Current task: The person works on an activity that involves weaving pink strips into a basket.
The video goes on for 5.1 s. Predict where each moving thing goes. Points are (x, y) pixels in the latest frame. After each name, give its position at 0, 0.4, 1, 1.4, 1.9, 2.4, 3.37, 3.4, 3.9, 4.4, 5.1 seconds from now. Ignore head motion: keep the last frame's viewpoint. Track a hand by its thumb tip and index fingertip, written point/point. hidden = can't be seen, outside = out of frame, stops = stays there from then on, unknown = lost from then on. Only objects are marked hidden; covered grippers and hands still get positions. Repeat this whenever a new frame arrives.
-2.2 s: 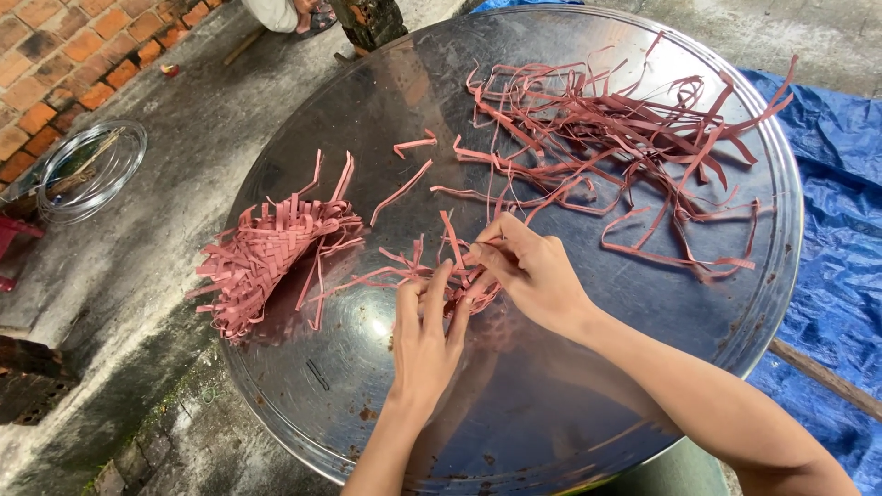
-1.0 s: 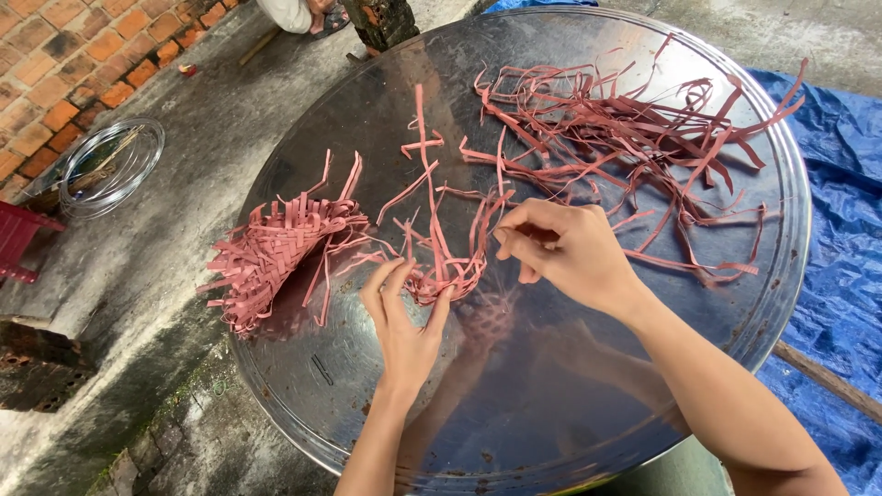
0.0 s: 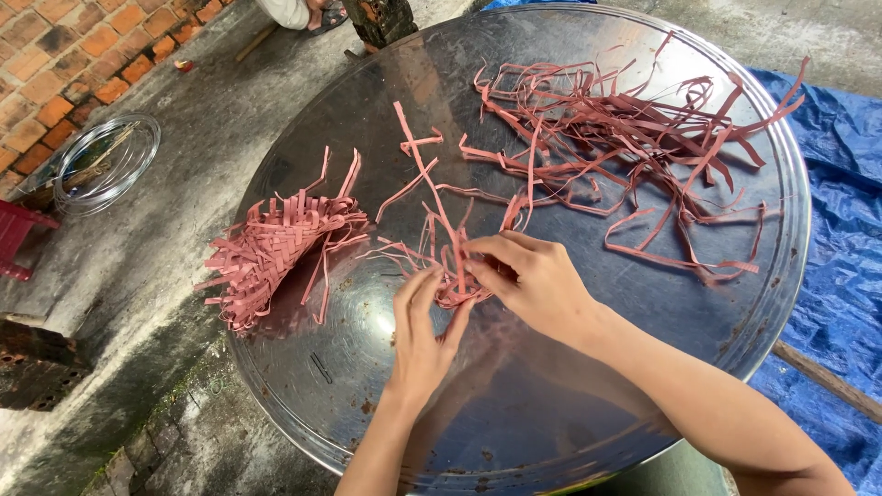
left hand: (470, 300)/(441, 272) (474, 300)/(455, 278) (466, 292)/(456, 265) (464, 295)/(466, 273) (475, 300)/(471, 278) (475, 296)/(463, 266) (471, 295)/(453, 260) (470, 294)/(451, 258) (472, 298)/(461, 263) (470, 298)/(464, 263) (479, 294)/(457, 265)
right hand: (476, 259)/(465, 250) (474, 263)/(468, 254) (478, 250)/(471, 256) (477, 254)/(464, 268) (492, 264)/(481, 278) (479, 268)/(457, 249) (472, 255)/(475, 265) (469, 255)/(473, 265) (469, 251)/(474, 261) (488, 257)/(490, 265) (483, 276)/(477, 282)

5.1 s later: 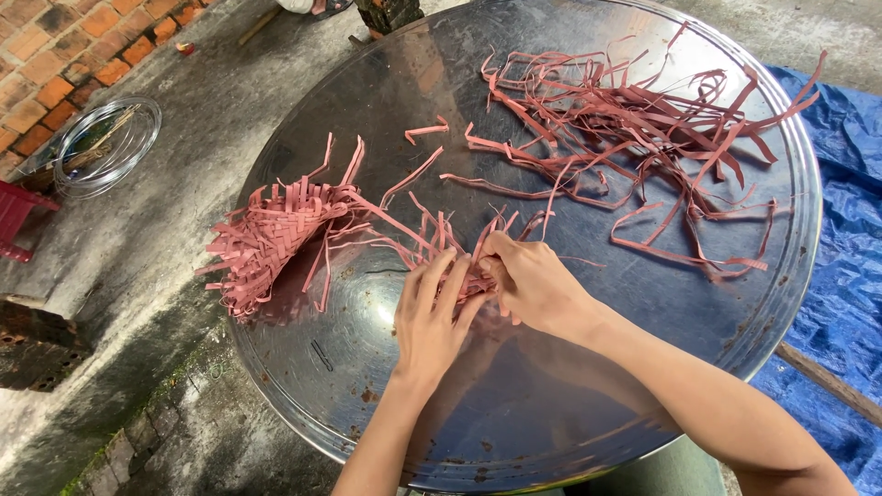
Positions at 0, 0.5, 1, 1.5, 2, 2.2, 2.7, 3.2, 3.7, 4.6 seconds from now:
small open-weave pink basket: (470, 274) (469, 275) (464, 271) (459, 268) (467, 263) (463, 268) (468, 265) (459, 262) (463, 259) (467, 253)
left hand: (489, 288)/(467, 257) (488, 289)/(465, 254) (475, 283)/(455, 271) (473, 280)/(457, 279) (471, 281)/(470, 277) (468, 280)/(469, 279) (467, 290)/(448, 264) (460, 279)/(449, 267) (460, 285)/(436, 268) (464, 285)/(434, 262)
right hand: (493, 270)/(487, 276) (491, 266)/(486, 274) (494, 259)/(485, 273) (494, 259)/(482, 273) (503, 256)/(493, 266) (500, 257)/(491, 270) (515, 246)/(507, 261) (507, 248)/(500, 263) (516, 234)/(509, 253) (517, 225)/(510, 241)

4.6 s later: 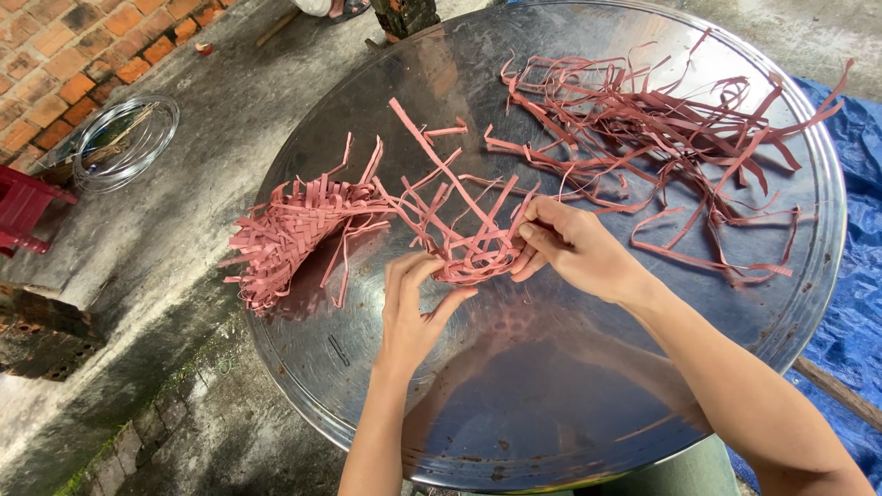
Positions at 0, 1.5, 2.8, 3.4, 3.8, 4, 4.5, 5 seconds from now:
small open-weave pink basket: (474, 255) (479, 263) (482, 274) (475, 262) (339, 234) (344, 234) (350, 242) (377, 260)
left hand: (470, 286)/(442, 262) (490, 289)/(473, 251) (512, 297)/(492, 265) (483, 283)/(476, 259) (341, 276)/(299, 268) (351, 283)/(306, 277) (361, 298)/(325, 293) (388, 284)/(354, 275)
right hand: (524, 228)/(517, 243) (518, 240)/(514, 257) (522, 262)/(516, 272) (498, 263)/(491, 256) (473, 337)/(474, 343) (475, 324)/(481, 331) (454, 147)/(449, 148) (457, 125)/(447, 115)

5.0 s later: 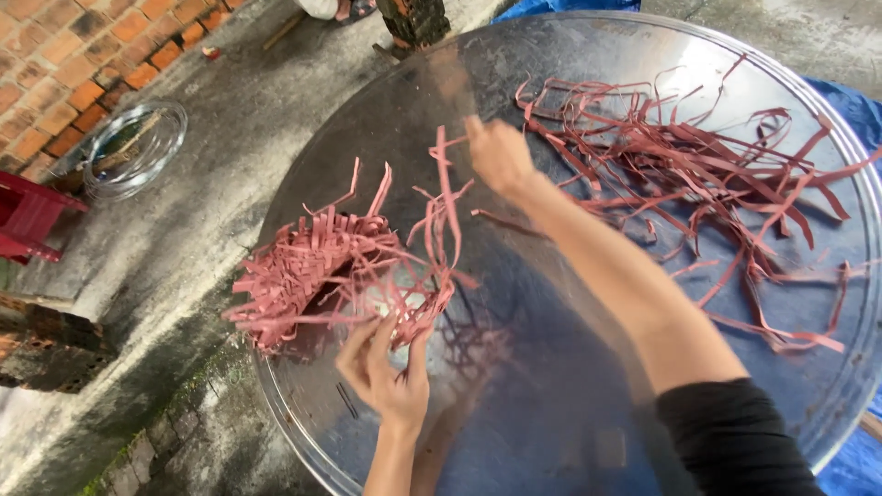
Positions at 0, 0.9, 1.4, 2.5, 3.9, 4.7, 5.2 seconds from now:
small open-weave pink basket: (413, 300) (459, 320) (468, 323) (477, 320) (483, 325) (492, 329) (500, 334)
short bent pink strip: (462, 139) (583, 446) (569, 438) (659, 430) hidden (553, 400) hidden
left hand: (426, 326)/(391, 318) (465, 332)/(436, 316) (475, 338)/(451, 321) (479, 328)/(451, 315) (499, 333)/(469, 319) (498, 340)/(477, 321) (513, 347)/(491, 323)
right hand: (487, 139)/(476, 128) (512, 373)/(515, 395) (517, 376)/(531, 411) (509, 397)/(496, 383) (492, 382)/(504, 391) (545, 323)/(525, 324) (542, 323)/(516, 319)

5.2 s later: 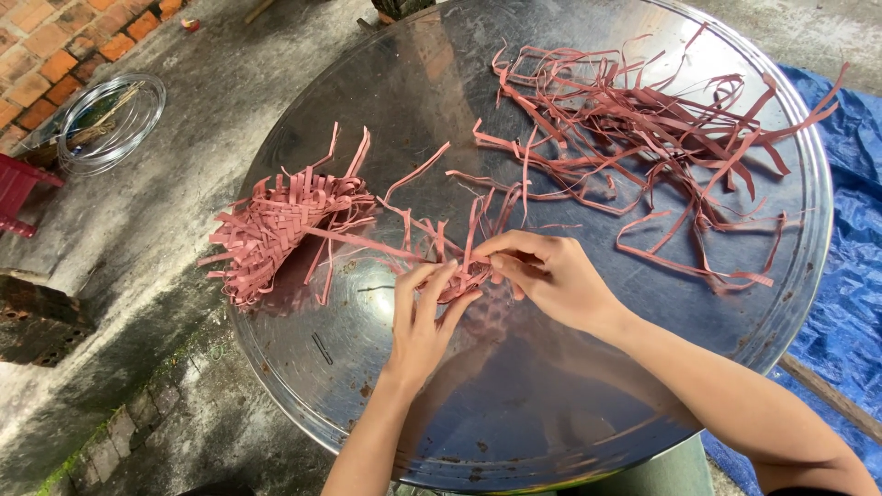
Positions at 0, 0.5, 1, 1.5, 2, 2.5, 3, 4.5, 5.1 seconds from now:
left hand: (476, 288)/(455, 261) (488, 297)/(461, 270) (488, 298)/(461, 271) (487, 302)/(471, 273) (480, 299)/(469, 277) (486, 304)/(467, 280) (489, 302)/(466, 282) stops
right hand: (501, 260)/(477, 257) (495, 266)/(486, 270) (500, 262)/(487, 268) (504, 268)/(492, 276) (489, 270)/(502, 273) (477, 273)/(481, 277) (477, 284)/(484, 283) (477, 278)/(488, 277) (489, 271)/(496, 276)

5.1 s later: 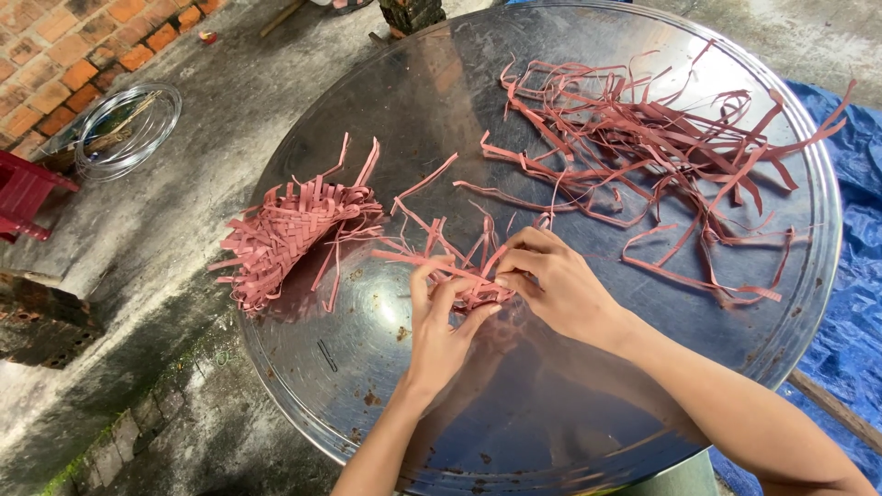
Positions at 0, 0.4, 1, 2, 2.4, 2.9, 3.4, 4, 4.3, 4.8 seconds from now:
small open-weave pink basket: (477, 282) (475, 279) (484, 265) (463, 252) (460, 251) (463, 248) (451, 244) (448, 239) (467, 253) (483, 259)
left hand: (497, 302)/(475, 288) (497, 301)/(478, 285) (460, 279)/(448, 271) (470, 278)/(435, 266) (493, 281)/(455, 251) (469, 266)/(451, 250) (457, 261)/(442, 249) (453, 265)/(441, 244) (468, 270)/(448, 244) (485, 280)/(455, 245)
right hand: (498, 277)/(504, 282) (493, 277)/(495, 282) (526, 223)/(529, 219) (519, 205)/(514, 199) (500, 227)/(490, 223) (508, 220)/(507, 223) (494, 245)/(483, 254) (490, 255)/(483, 270) (493, 248)/(480, 238) (497, 236)/(494, 223)

